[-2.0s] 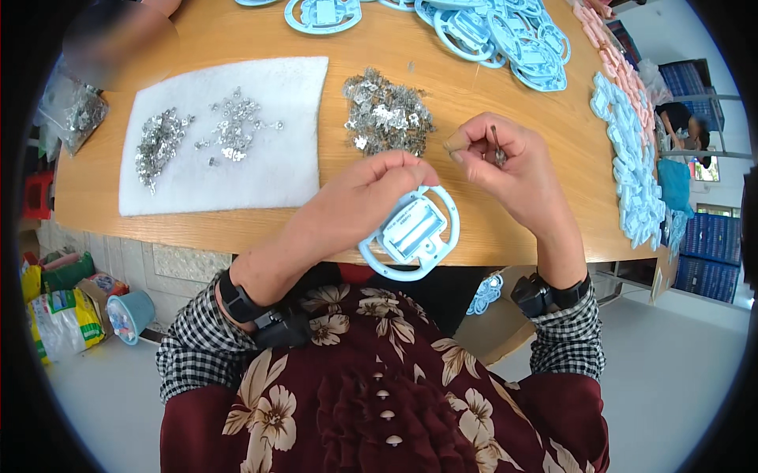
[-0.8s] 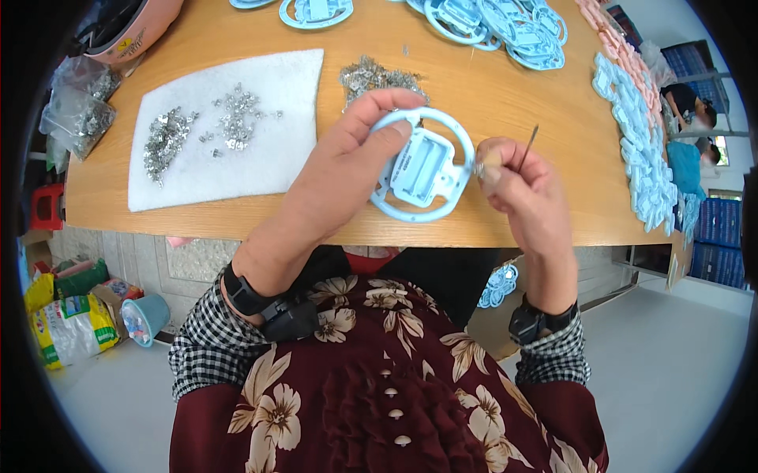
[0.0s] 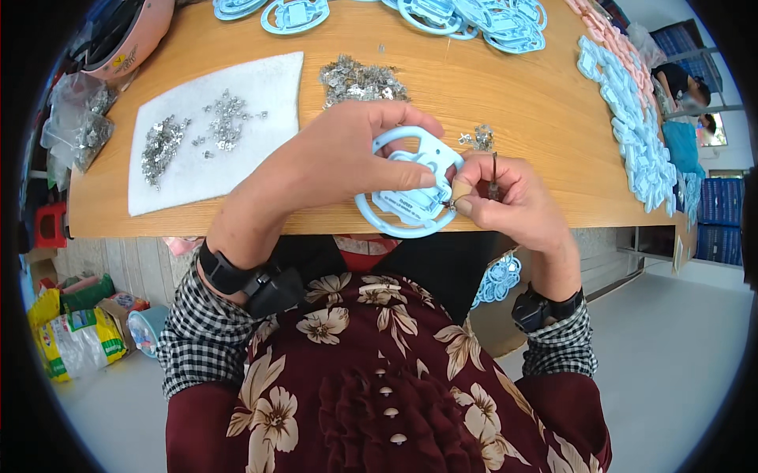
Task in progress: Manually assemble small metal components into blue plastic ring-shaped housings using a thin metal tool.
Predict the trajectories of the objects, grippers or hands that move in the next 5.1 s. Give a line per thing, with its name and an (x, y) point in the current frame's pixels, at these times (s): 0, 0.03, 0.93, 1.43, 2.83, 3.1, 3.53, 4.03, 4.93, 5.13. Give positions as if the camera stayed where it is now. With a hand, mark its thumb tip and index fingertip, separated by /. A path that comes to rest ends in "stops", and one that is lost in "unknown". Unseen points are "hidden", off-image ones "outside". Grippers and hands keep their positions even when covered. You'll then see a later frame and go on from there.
blue plastic ring housing: (409, 184) (409, 187) (407, 187) (414, 191) (364, 181) (372, 190) (330, 213) (262, 240) (265, 229) (269, 225)
thin metal tool: (494, 176) (495, 177) (458, 157) (475, 144) hidden hidden hidden (220, 141) (268, 94) (294, 90)
small metal contact clip: (207, 154) (207, 154) (207, 154) (207, 154) (207, 154) (207, 154) (207, 154) (208, 157) (237, 135) (257, 138)
left hand: (421, 170)/(425, 128) (424, 184)/(431, 140) (412, 177)/(413, 154) (418, 180)/(418, 168) (360, 145)/(406, 153) (370, 151)/(403, 182) (321, 190)/(340, 160) (262, 222)/(276, 184) (245, 182)/(268, 169) (247, 168)/(270, 165)
right hand: (463, 205)/(462, 197) (465, 208)/(464, 200) (448, 178)/(452, 168) (448, 158)/(461, 156) (416, 172)/(425, 137) (403, 172)/(407, 161) (363, 127)/(362, 118) (221, 145)/(216, 136) (250, 133)/(264, 119) (274, 136)/(279, 126)

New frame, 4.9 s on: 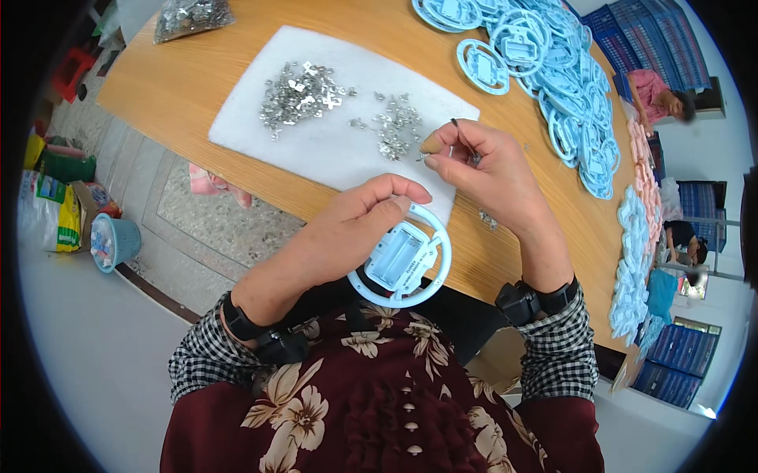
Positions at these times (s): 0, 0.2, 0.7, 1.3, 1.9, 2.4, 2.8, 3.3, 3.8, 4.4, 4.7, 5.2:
blue plastic ring housing: (399, 255) (403, 253) (415, 243) (416, 249) (423, 254) (429, 247) (449, 239) (438, 244) (422, 269) (383, 255) (379, 233) (406, 230)
thin metal tool: (465, 142) (488, 156) (498, 179) (503, 181) (504, 171) (533, 202) (552, 225) (537, 235) (482, 167) (368, 79) (403, 82) (478, 172)
small metal contact clip: (423, 157) (439, 174) (451, 186) (451, 195) (465, 195) (486, 200) (509, 236) (508, 244) hidden hidden hidden hidden
small metal contact clip: (351, 92) (351, 92) (351, 92) (351, 92) (351, 92) (351, 92) (351, 92) (351, 92) (351, 92) (351, 93) (374, 94) (435, 169)
left hand: (406, 204)/(426, 203) (415, 193)/(427, 200) (436, 198)/(434, 198) (441, 197)/(440, 204) (440, 203)/(446, 207) (449, 202)/(451, 205) (461, 194)/(464, 198) (449, 199)/(452, 199) (436, 237)/(443, 236) (398, 217)/(411, 218) (386, 183)/(398, 176) (422, 163)/(430, 171)
right hand: (433, 163)/(439, 154) (447, 179)/(452, 172) (461, 196)/(464, 185) (466, 194)/(463, 197) (479, 195)/(478, 211) (498, 199)/(495, 203) (519, 234)/(509, 230) (521, 247)/(524, 244) (474, 177)/(475, 160) (367, 92)/(368, 79) (395, 102)/(395, 95) (448, 182)/(454, 170)

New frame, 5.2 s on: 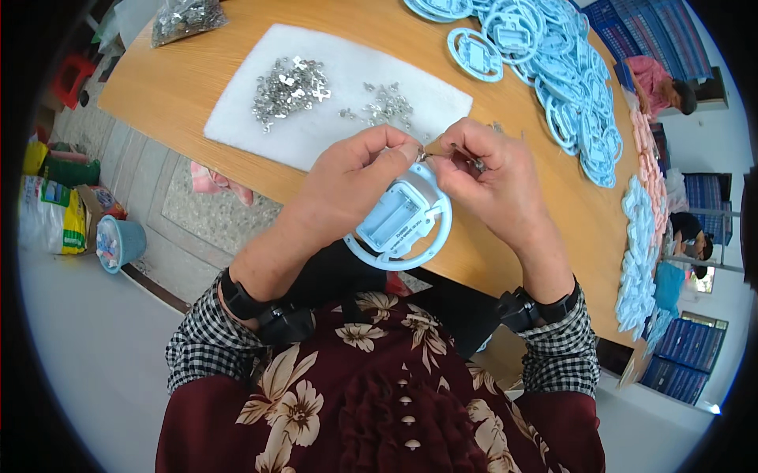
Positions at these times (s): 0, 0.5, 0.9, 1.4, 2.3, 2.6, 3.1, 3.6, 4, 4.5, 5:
blue plastic ring housing: (397, 218) (453, 250) (441, 270) (429, 270) (382, 240) (398, 235) (427, 260) (443, 244) (439, 240) stops
thin metal tool: (468, 157) (532, 196) (527, 242) (499, 205) (426, 126) (481, 163) (523, 183) (534, 179) (506, 227) (495, 226) (485, 224)
small metal contact clip: (423, 155) (492, 207) (502, 249) (507, 249) (507, 249) (507, 249) (507, 249) (507, 249) hidden hidden hidden
small metal contact clip: (426, 135) (426, 135) (426, 135) (426, 135) (425, 133) (438, 170) (473, 215) (491, 196) (469, 227) hidden hidden
left hand: (411, 150)/(420, 158) (484, 204)/(478, 209) (471, 227)/(461, 241) (457, 226)/(451, 233) (398, 187)/(409, 197) (426, 175)/(428, 191) (463, 207)/(457, 220) (466, 189)/(464, 200) (453, 192)/(444, 195) stops
right hand: (437, 168)/(444, 156) (501, 212)/(499, 208) (508, 256)/(510, 258) (512, 232)/(514, 229) (435, 135)/(443, 135) (451, 170)/(455, 164) (479, 207)/(481, 178) (495, 194)/(489, 200) (475, 230)/(480, 229) (464, 244)/(467, 224) (492, 244)/(490, 226)

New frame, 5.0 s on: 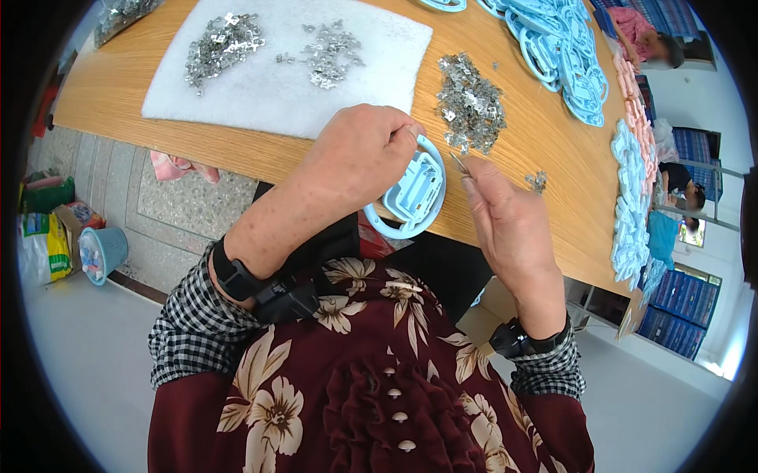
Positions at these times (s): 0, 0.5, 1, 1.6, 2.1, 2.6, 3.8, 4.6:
blue plastic ring housing: (406, 189) (407, 188) (408, 191) (405, 178) (450, 214) (427, 164) (447, 168) (444, 214)
thin metal tool: (459, 164) (446, 165) (432, 166) (454, 171) (498, 173) (484, 158) hidden (538, 181)
left hand: (415, 130)/(408, 139) (414, 131)/(405, 135) (413, 130)/(405, 132) (407, 120)/(406, 134) (445, 175)/(458, 157) (450, 145)/(469, 150) (470, 139)/(490, 150) (464, 169)/(459, 178)
right hand: (470, 187)/(466, 166) (459, 197)/(447, 165) (463, 191)/(446, 165) (468, 194)/(466, 167) (500, 183)/(465, 182) (488, 178)/(474, 158) (451, 250)/(485, 201) (526, 191)/(534, 178)

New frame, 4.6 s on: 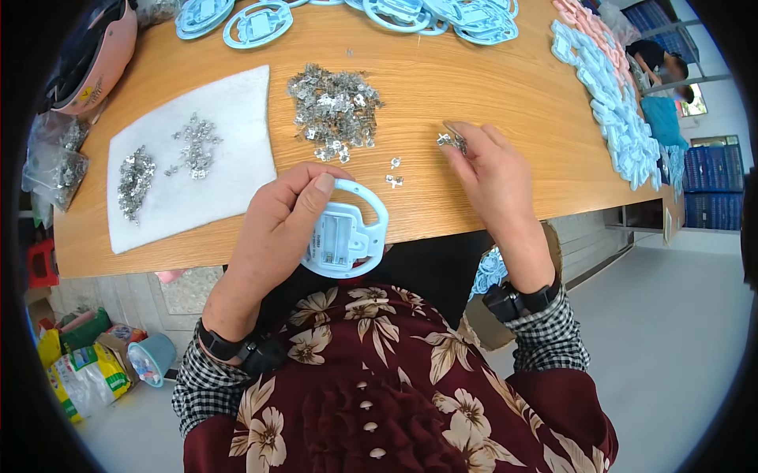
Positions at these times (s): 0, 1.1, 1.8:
blue plastic ring housing: (339, 231) (358, 246) (338, 235)
thin metal tool: (456, 136) (421, 147) (391, 202)
small metal contact clip: (443, 141) (388, 185) (357, 205)
left hand: (330, 181)/(345, 186) (378, 188)/(373, 196) (329, 185)/(342, 182)
right hand: (447, 154)/(451, 135) (401, 184)/(403, 183) (368, 209)/(372, 202)

